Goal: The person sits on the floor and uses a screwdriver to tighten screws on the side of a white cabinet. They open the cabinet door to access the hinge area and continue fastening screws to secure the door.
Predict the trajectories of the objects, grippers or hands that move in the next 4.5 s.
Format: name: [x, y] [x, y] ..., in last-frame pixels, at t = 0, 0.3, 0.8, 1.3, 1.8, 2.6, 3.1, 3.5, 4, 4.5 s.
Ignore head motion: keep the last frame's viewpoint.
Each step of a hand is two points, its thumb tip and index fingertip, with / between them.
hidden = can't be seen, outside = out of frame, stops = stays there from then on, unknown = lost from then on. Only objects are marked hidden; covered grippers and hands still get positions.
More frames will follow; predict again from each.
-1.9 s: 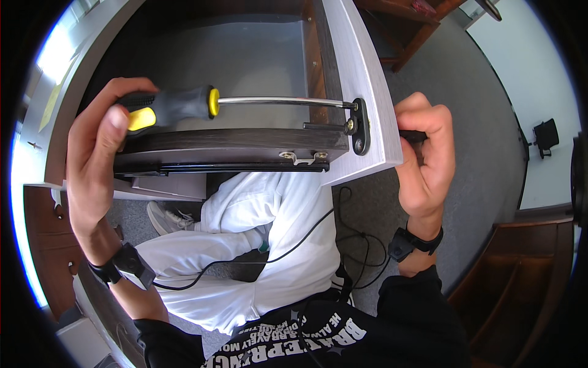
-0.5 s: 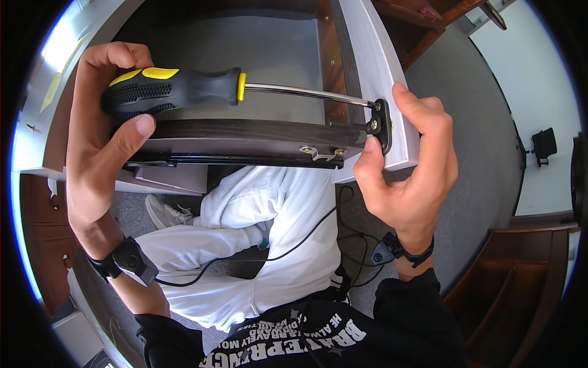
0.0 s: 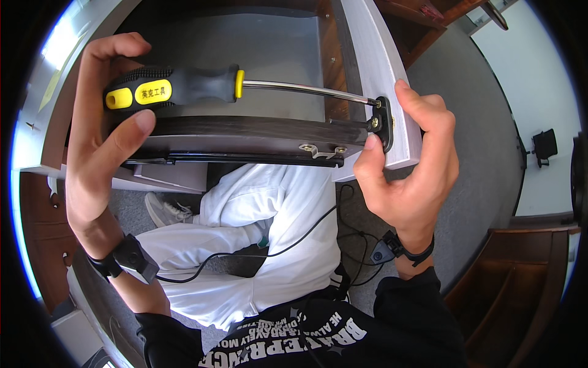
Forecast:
black and yellow screwdriver: [221, 85] [222, 77] [222, 83] [222, 78] [227, 90] [224, 79] [221, 80] [222, 65] [218, 80] [218, 80]
left hand: [141, 104]/[143, 55] [136, 73]/[148, 57] [153, 85]/[153, 71] [148, 84]/[151, 65] [140, 68]/[150, 43] [151, 111]/[143, 44] [141, 91]/[145, 42] [132, 66]/[150, 47] [134, 87]/[149, 50] [143, 105]/[138, 53]
right hand: [381, 139]/[398, 87] [379, 138]/[398, 88] [378, 138]/[397, 88] [369, 135]/[393, 88] [368, 136]/[392, 90] [366, 136]/[390, 89] [365, 136]/[393, 88] [364, 135]/[392, 87] [375, 136]/[394, 87] [364, 136]/[392, 88]

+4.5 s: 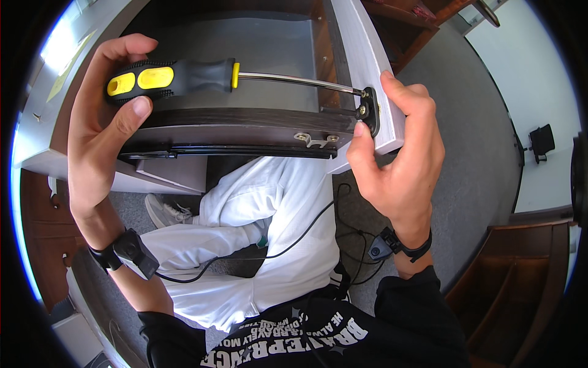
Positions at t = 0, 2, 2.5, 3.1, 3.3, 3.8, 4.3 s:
left hand: [150, 96]/[145, 50] [134, 54]/[145, 53] [141, 73]/[147, 61] [139, 69]/[146, 45] [152, 52]/[158, 56] [146, 54]/[149, 57] [139, 80]/[145, 65]

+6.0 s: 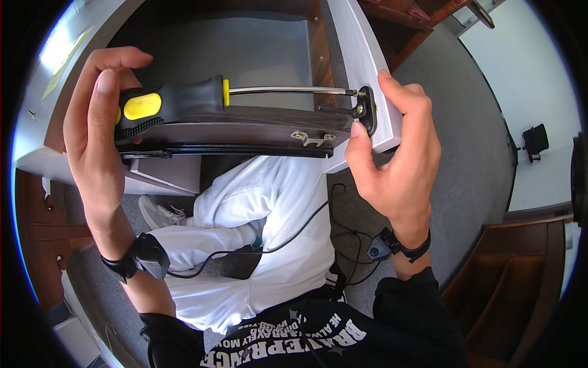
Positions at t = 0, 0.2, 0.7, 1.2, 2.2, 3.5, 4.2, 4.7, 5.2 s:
black and yellow screwdriver: [213, 94] [211, 88] [210, 79] [210, 81] [208, 105] [171, 227] [160, 251] [150, 253] [176, 234]
small metal screw: [357, 93] [357, 92] [356, 92] [356, 93] [356, 94] [345, 82] [63, 58] [59, 69] hidden
left hand: [113, 82]/[130, 57] [127, 126]/[121, 49] [115, 115]/[122, 52] [127, 109]/[122, 40] [94, 107]/[120, 106] [114, 226]/[125, 210] [131, 239]/[132, 230] [123, 240]/[123, 231] [126, 225]/[134, 215]
right hand: [354, 128]/[378, 79] [353, 127]/[378, 78] [353, 126]/[377, 79] [354, 127]/[379, 79] [354, 127]/[377, 78] [360, 80]/[361, 72] [61, 52]/[60, 55] unknown

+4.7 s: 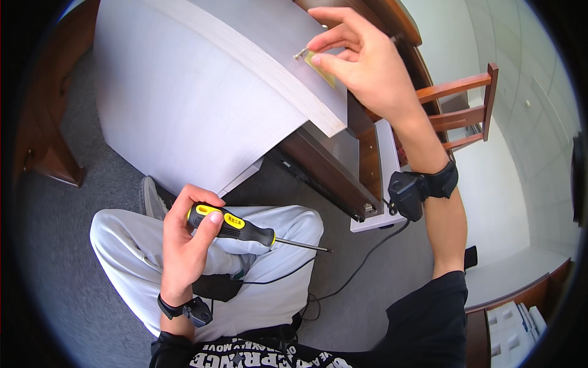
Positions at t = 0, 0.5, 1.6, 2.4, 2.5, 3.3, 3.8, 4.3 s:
black and yellow screwdriver: [259, 236] [259, 232] [298, 246] [333, 196] [337, 194] [348, 187] [341, 187] [336, 184]
left hand: [218, 213]/[218, 205] [216, 201]/[217, 196] [282, 237]/[244, 211] [309, 199]/[294, 165] [311, 196]/[301, 161] [324, 188]/[325, 158] [315, 188]/[315, 159] [309, 181]/[306, 153]
right hand: [322, 53]/[314, 21] [410, 171]/[406, 157] [382, 222]/[401, 201] [385, 212]/[394, 197] [385, 212]/[394, 197] [389, 211]/[393, 199] stops

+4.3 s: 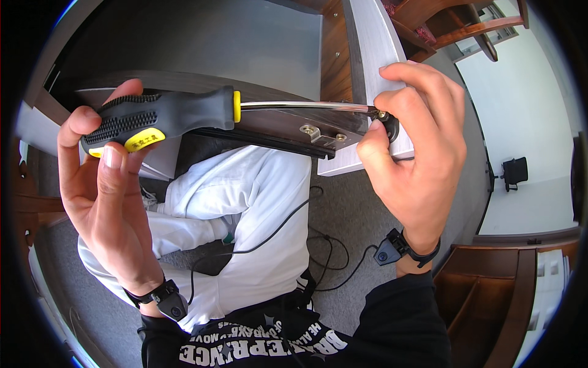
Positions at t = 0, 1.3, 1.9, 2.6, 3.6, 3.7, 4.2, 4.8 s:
black and yellow screwdriver: [219, 109] [218, 109] [220, 112] [221, 112] [219, 112] [219, 111] [214, 94] [226, 50]
left hand: [110, 152]/[101, 106] [112, 150]/[103, 106] [117, 153]/[111, 117] [115, 150]/[112, 112] [117, 150]/[111, 113] [116, 152]/[111, 114] [113, 138]/[103, 80] [112, 85]/[123, 33]

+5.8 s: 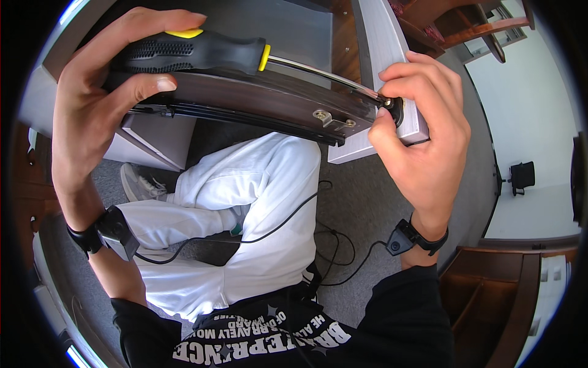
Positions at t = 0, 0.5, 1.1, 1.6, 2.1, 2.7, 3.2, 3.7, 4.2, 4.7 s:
black and yellow screwdriver: [245, 54] [242, 57] [237, 52] [232, 48] [233, 39] [232, 47] [229, 50] [235, 42] [239, 42] [247, 45]
left hand: [163, 83]/[180, 30] [148, 57]/[165, 17] [155, 36]/[165, 6] [136, 68]/outside [139, 62]/[150, 10] [132, 42]/outside [119, 55]/outside [129, 25]/outside [148, 35]/outside [174, 23]/outside

